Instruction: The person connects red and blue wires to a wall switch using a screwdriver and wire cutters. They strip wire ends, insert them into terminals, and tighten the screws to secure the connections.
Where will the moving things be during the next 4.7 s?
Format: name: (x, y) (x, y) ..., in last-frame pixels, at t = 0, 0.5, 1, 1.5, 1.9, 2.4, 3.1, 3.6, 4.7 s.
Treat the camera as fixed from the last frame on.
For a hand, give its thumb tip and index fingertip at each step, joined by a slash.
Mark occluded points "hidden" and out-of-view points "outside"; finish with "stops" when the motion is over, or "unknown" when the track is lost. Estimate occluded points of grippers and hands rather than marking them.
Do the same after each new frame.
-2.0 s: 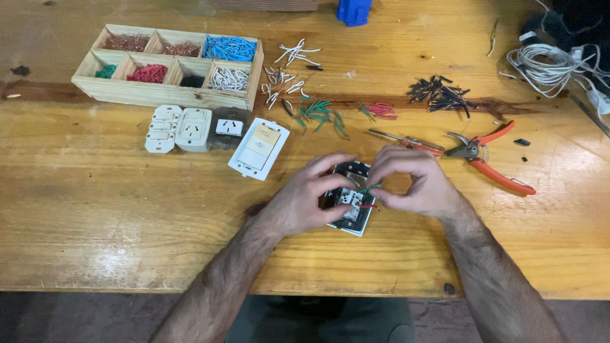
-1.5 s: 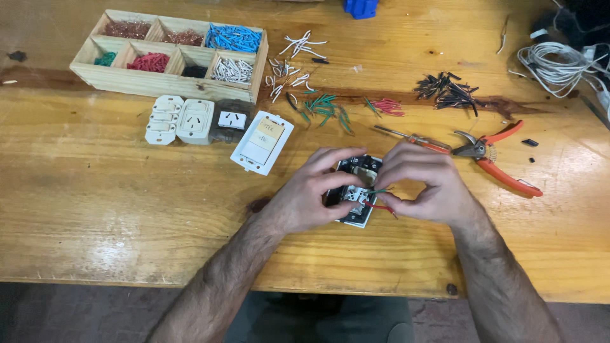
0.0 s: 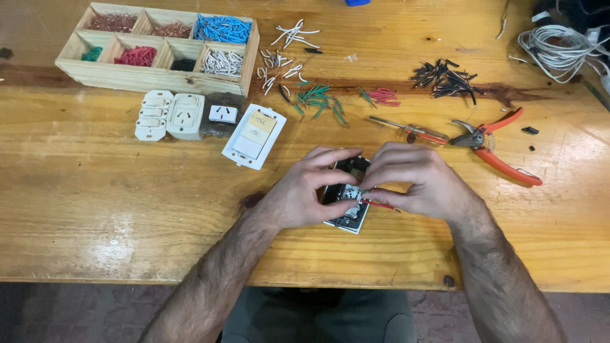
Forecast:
black wall switch with white plate: (348, 194) (347, 193) (348, 193) (345, 194) (346, 193) (349, 180) (330, 152) stops
short green wire: (364, 191) (364, 191) (365, 190) (359, 188) (359, 182) (349, 181) (330, 155) stops
orange-handled screwdriver: (410, 130) (410, 130) (410, 130) (410, 130) (410, 130) (410, 130) (403, 154) (389, 160) (383, 158)
left hand: (356, 203)/(360, 184) (355, 203)/(360, 184) (356, 201)/(360, 183) (354, 199)/(358, 180) (353, 199)/(358, 181) (344, 194)/(352, 174) (330, 164)/(332, 146) stops
right hand: (361, 193)/(359, 193) (361, 190)/(362, 193) (362, 189)/(361, 190) (362, 188)/(357, 189) (364, 189)/(359, 181) (424, 144)/(428, 118) (405, 162)/(410, 151) (388, 164)/(397, 155) (380, 165)/(382, 152)

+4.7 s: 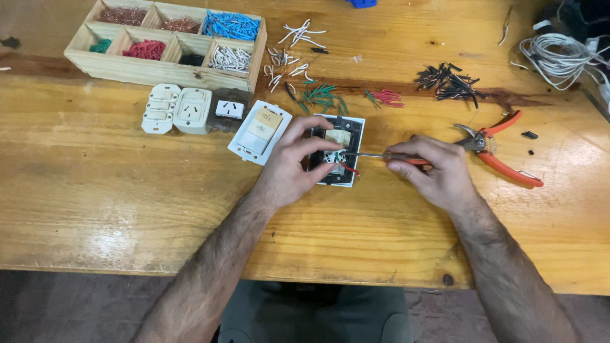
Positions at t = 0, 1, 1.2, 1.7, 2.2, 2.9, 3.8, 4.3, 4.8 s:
black wall switch with white plate: (335, 152) (339, 156) (343, 157) (340, 159) (336, 159) (335, 165) (334, 166) (333, 166) (331, 161)
orange-handled screwdriver: (389, 156) (391, 165) (392, 163) (392, 167) (386, 167) (382, 173) (378, 179) (384, 172) (375, 177)
left hand: (336, 163)/(339, 146) (340, 169)/(345, 150) (343, 170)/(348, 151) (342, 171)/(347, 153) (340, 172)/(347, 154) (338, 174)/(345, 157) (342, 177)/(346, 160) (343, 174)/(347, 157) (343, 172)/(348, 155)
right hand: (384, 164)/(387, 151) (381, 177)/(389, 158) (389, 169)/(392, 163) (385, 172)/(390, 165) (378, 170)/(383, 167) (376, 166)/(378, 189) (367, 197)/(364, 169) (376, 180)/(388, 170) (368, 195)/(367, 164)

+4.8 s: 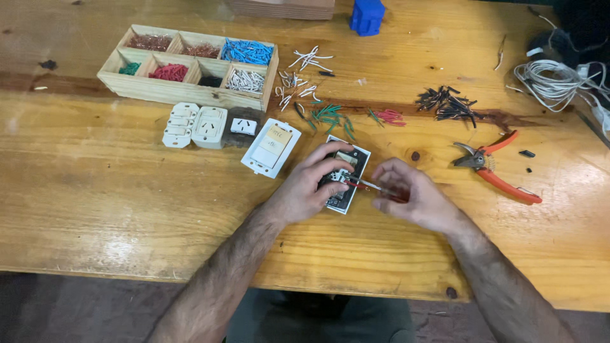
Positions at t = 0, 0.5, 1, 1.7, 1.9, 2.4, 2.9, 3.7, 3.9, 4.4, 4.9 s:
black wall switch with white plate: (338, 174) (340, 178) (339, 178) (337, 178) (338, 178) (336, 176) (339, 180) (338, 186) (338, 187) (338, 183) (342, 189)
left hand: (350, 185)/(354, 169) (350, 185)/(354, 170) (351, 187)/(355, 171) (349, 188)/(353, 173) (349, 190)/(355, 174) (350, 186)/(350, 167) (350, 191)/(352, 176) (350, 197)/(352, 183) (350, 197)/(352, 184) (350, 194)/(350, 178) (354, 201)/(353, 185)
right hand: (373, 209)/(372, 179) (378, 193)/(375, 189) (376, 203)/(376, 182) (375, 189)/(366, 187) (380, 187)/(369, 188) (378, 192)/(383, 183) (378, 188)/(382, 196) (376, 197)/(377, 194) (375, 198)/(376, 194) (373, 199)/(376, 194) (375, 204)/(382, 209)

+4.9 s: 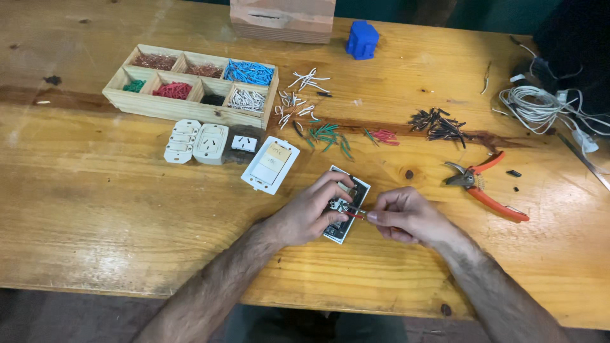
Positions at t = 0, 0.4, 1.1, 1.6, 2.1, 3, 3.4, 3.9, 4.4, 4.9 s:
black wall switch with white plate: (338, 205) (334, 197) (343, 208) (342, 209) (342, 209) (337, 201) (347, 194) (349, 207) (340, 214) (337, 214)
orange-handled screwdriver: (374, 217) (392, 186) (410, 184) (410, 184) (410, 184) (410, 184) (410, 184) (410, 184) (402, 179) (394, 198)
left hand: (349, 217)/(349, 201) (347, 207)/(345, 189) (356, 218)/(351, 197) (354, 218)/(351, 200) (355, 218)/(351, 198) (350, 206)/(342, 184) (351, 210)/(345, 180) (346, 213)/(348, 184) (347, 221)/(341, 200) (342, 221)/(340, 202)
right hand: (370, 220)/(376, 224) (387, 194)/(388, 186) (351, 205)/(346, 201) (352, 203)/(349, 201) (353, 204)/(348, 198) (348, 227)/(351, 175) (362, 202)/(365, 185) (357, 196)/(355, 193) (398, 188)/(403, 173) (396, 199)/(389, 194)

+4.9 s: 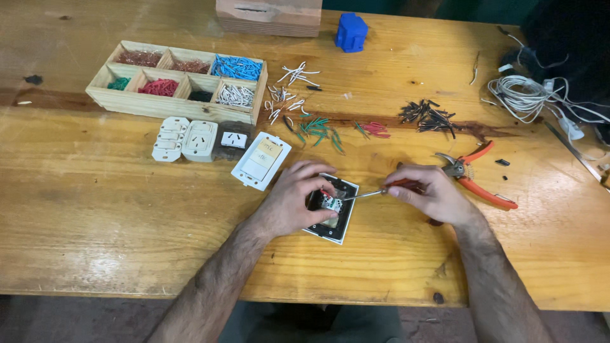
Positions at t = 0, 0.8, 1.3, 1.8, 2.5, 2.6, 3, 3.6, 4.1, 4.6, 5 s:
orange-handled screwdriver: (386, 191) (383, 194) (383, 199) (397, 186) (391, 175) (391, 176) (384, 178) (375, 183) stops
left hand: (334, 215)/(332, 196) (336, 215)/(336, 198) (335, 215)/(338, 197) (337, 216)/(339, 198) (339, 210)/(336, 195) (338, 209)/(337, 194) (336, 211)/(336, 194) (342, 212)/(337, 186) (337, 212)/(337, 189) (340, 215)/(339, 175) (339, 210)/(337, 178)
right hand: (388, 192)/(381, 186) (383, 201)/(379, 190) (381, 209)/(379, 196) (392, 196)/(390, 180) (383, 182)/(386, 167) (381, 185)/(382, 170) (381, 186)/(379, 177) (375, 190)/(374, 177) (411, 157)/(414, 153) (394, 169)/(395, 164) (389, 174)/(389, 170)

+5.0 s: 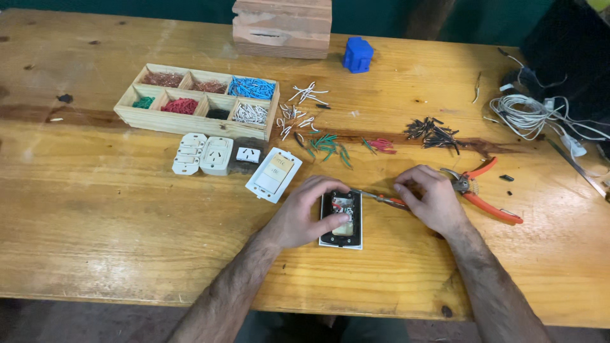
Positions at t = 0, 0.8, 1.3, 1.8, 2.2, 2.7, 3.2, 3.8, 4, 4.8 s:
short blue wire: hidden hidden (248, 82) (332, 139) (354, 182) (349, 183) (343, 180) (343, 177) (344, 177) (348, 182)
left hand: (348, 220)/(347, 190) (271, 166)/(273, 165) (257, 159)/(258, 159) (311, 179)/(311, 180) (347, 186)/(349, 176) (343, 180)/(344, 178) (339, 173)/(333, 173) (333, 173)/(334, 173) (335, 173)/(335, 173) (341, 179)/(345, 177)
right hand: (395, 187)/(396, 183) (247, 90)/(251, 87) (241, 81)/(244, 79) (332, 140)/(330, 141) (359, 187)/(356, 181) (352, 185)/(352, 179) (349, 184)/(350, 180) (353, 180)/(354, 179) (354, 179)/(355, 178) (352, 184)/(350, 179)

